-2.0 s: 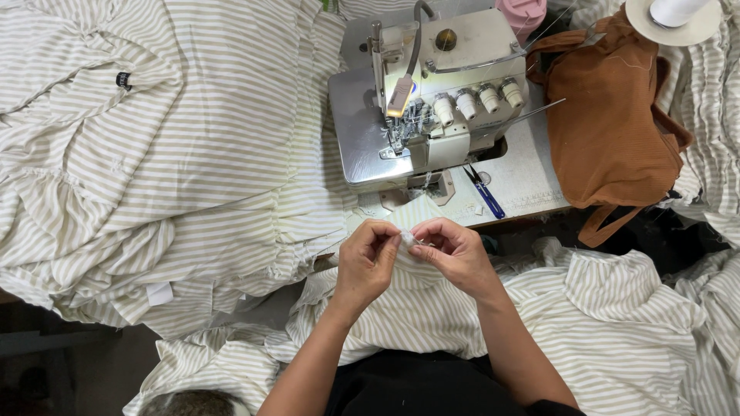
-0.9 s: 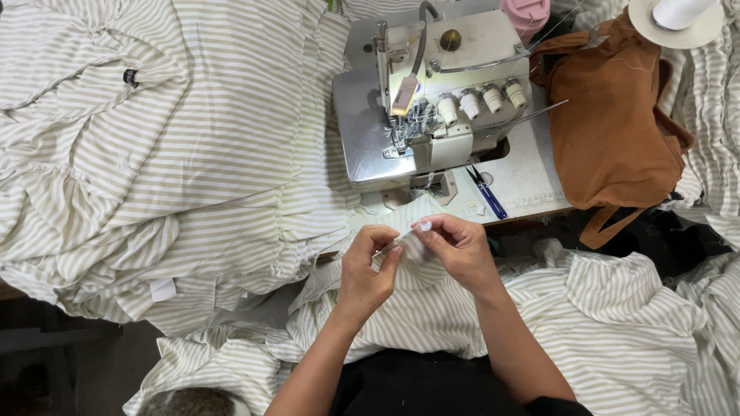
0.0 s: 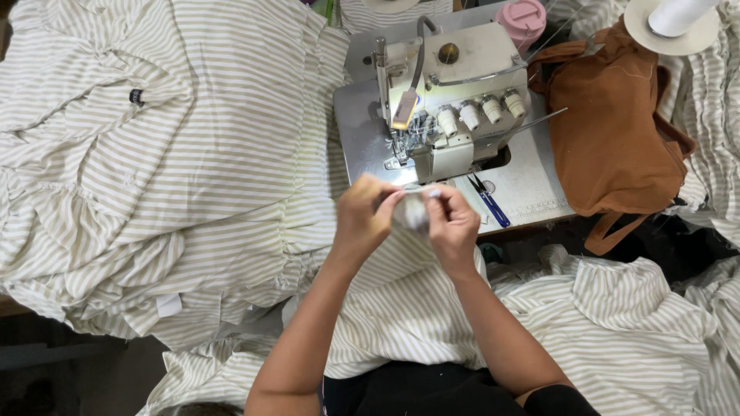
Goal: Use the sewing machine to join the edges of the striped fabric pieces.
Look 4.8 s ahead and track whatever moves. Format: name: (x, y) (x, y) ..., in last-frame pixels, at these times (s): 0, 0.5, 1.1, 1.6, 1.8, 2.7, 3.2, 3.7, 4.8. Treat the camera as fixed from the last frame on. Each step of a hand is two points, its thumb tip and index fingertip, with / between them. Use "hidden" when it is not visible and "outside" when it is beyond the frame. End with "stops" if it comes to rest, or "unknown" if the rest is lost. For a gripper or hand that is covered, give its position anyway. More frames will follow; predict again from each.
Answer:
beige and white striped garment: (399, 303) (404, 290) (409, 291) (407, 292) (405, 290) (404, 284) (408, 284) (385, 284) (389, 292)
left hand: (406, 195)/(403, 194) (398, 173)/(397, 174) (395, 174)/(396, 171) (415, 203)/(415, 183) (407, 198)/(416, 183) (393, 191)/(416, 179) (379, 221)/(362, 192) (328, 218)/(334, 218) (407, 203)/(413, 192)
right hand: (431, 196)/(429, 196) (424, 174)/(429, 176) (428, 185)/(429, 186) (416, 208)/(421, 211) (415, 208)/(420, 206) (422, 174)/(419, 175) (434, 223)/(428, 220) (404, 252)/(406, 248) (419, 258)/(418, 261)

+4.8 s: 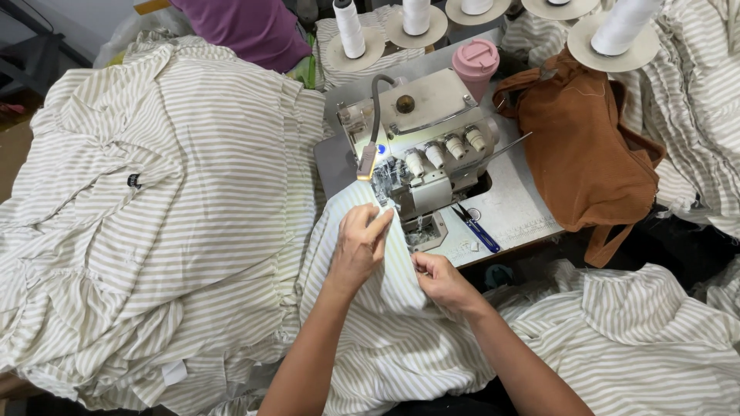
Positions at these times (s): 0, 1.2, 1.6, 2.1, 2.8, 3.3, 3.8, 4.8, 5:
beige and white striped garment: (379, 312) (363, 293) (367, 290) (353, 274) (348, 273) (343, 266) (342, 269) (334, 275) (338, 276)
left hand: (387, 225)/(391, 215) (285, 212)/(279, 211) (336, 244)/(332, 234) (441, 328)/(429, 302) (335, 270)/(331, 268) (361, 269)/(358, 267) (358, 280)/(354, 282) (378, 271)/(384, 272) (389, 278)/(397, 275)
right hand: (403, 275)/(402, 278) (436, 329)/(439, 333) (437, 333)/(444, 326) (413, 327)/(435, 326) (377, 330)/(375, 324) (369, 353)/(373, 353) (372, 335)/(371, 337) (381, 286)/(382, 292) (389, 300)/(391, 308)

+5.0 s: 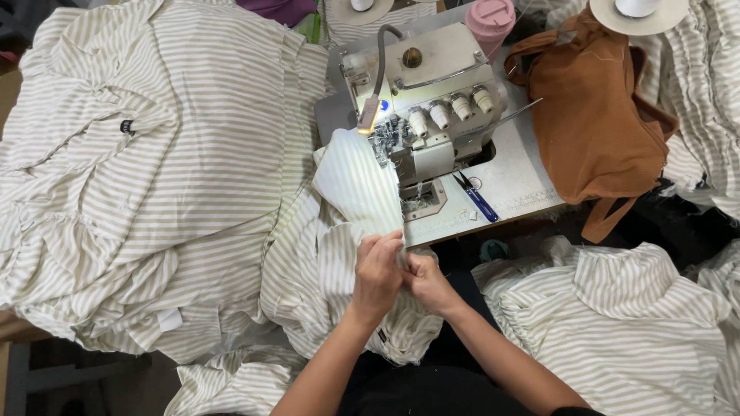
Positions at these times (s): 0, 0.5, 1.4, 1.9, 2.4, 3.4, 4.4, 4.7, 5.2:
beige and white striped garment: (342, 243) (340, 246) (349, 230) (356, 223) (348, 229) (338, 233) (333, 232) (330, 231) (331, 224)
left hand: (394, 247)/(403, 244) (398, 250)/(404, 243) (386, 321)/(385, 315) (382, 314)/(390, 304) (399, 243)/(392, 242) (375, 230)/(370, 229) (389, 227)/(384, 214) (380, 215)/(380, 203) (379, 292)/(374, 261)
right hand: (391, 269)/(394, 278) (394, 272)/(396, 278) (403, 306)/(416, 319) (419, 310)/(409, 304) (422, 313)/(418, 316) (382, 225)/(384, 217) (387, 250)/(381, 258) (383, 239)/(376, 242) (397, 288)/(403, 299)

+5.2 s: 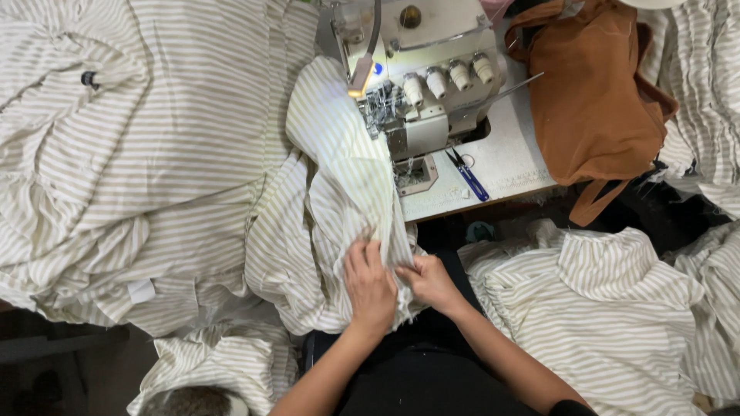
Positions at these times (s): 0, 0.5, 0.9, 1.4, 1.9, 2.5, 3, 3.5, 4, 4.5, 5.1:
beige and white striped garment: (333, 202) (336, 195) (330, 195) (357, 211) (362, 207) (361, 212) (334, 212) (332, 223) (342, 220) (337, 229) (355, 229)
left hand: (381, 273)/(377, 242) (394, 300)/(395, 299) (379, 290)/(374, 285) (342, 271)/(335, 268) (342, 285)/(346, 282) (337, 277)/(337, 282) (385, 335)/(379, 345) (387, 341)/(383, 344) (397, 346)/(398, 354) (425, 343)/(429, 338) (326, 211)/(317, 193)
right hand: (398, 269)/(404, 281) (405, 291)/(421, 305) (376, 286)/(380, 300) (466, 214)/(451, 211) (451, 314)/(470, 318) (447, 338)/(455, 345) (398, 346)/(402, 351) (398, 346)/(395, 345) (453, 301)/(452, 288) (383, 194)/(386, 185) (393, 194)/(396, 198)

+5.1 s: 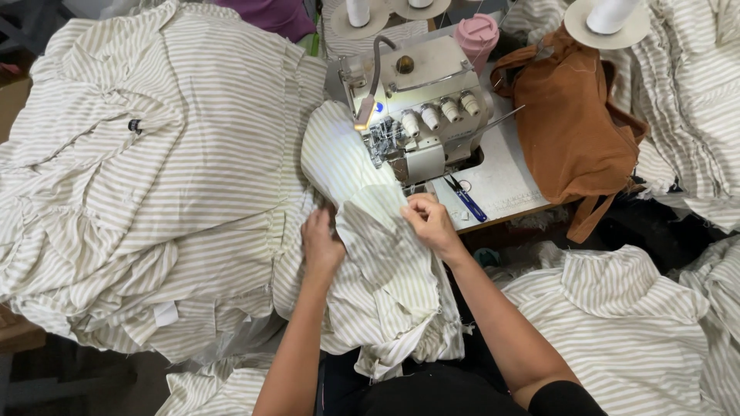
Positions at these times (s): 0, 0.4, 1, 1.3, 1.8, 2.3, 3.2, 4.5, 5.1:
left hand: (340, 227)/(332, 211) (303, 212)/(302, 207) (399, 196)/(401, 184) (396, 191)/(401, 178) (395, 197)/(400, 179) (393, 190)/(397, 175) (380, 198)/(377, 179) (360, 199)/(363, 193) (391, 205)/(400, 191)

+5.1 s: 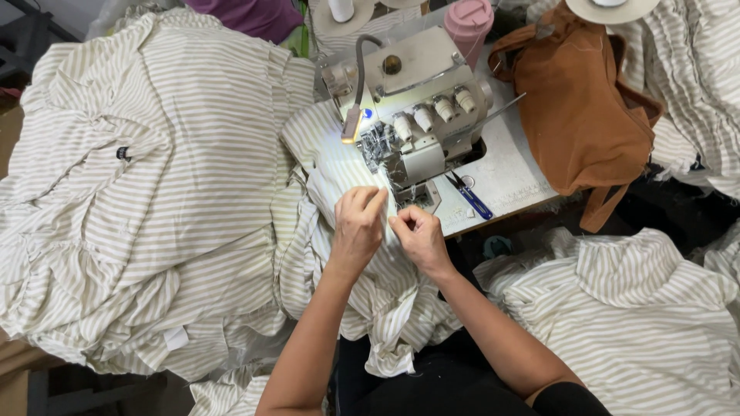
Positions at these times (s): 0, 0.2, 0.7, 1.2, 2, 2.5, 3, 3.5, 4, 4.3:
beige and white striped garment: (358, 248) (357, 246) (354, 247) (348, 232) (353, 226) (347, 234) (339, 224) (337, 229) (330, 242) (333, 243)
left hand: (379, 208)/(387, 193) (379, 206)/(388, 190) (378, 205)/(386, 187) (419, 291)/(407, 272) (403, 306)/(398, 306) (370, 306)/(369, 301) (387, 305)/(386, 307) (398, 310)/(397, 311) (390, 315)/(391, 316) (392, 316)/(395, 318)
right hand: (391, 217)/(394, 226) (390, 215)/(393, 222) (389, 218)/(393, 225) (397, 241)/(401, 249) (416, 273)/(420, 269) (400, 299)/(407, 302) (397, 312)/(393, 311) (418, 258)/(414, 251) (372, 207)/(370, 210) (375, 213)/(377, 219)

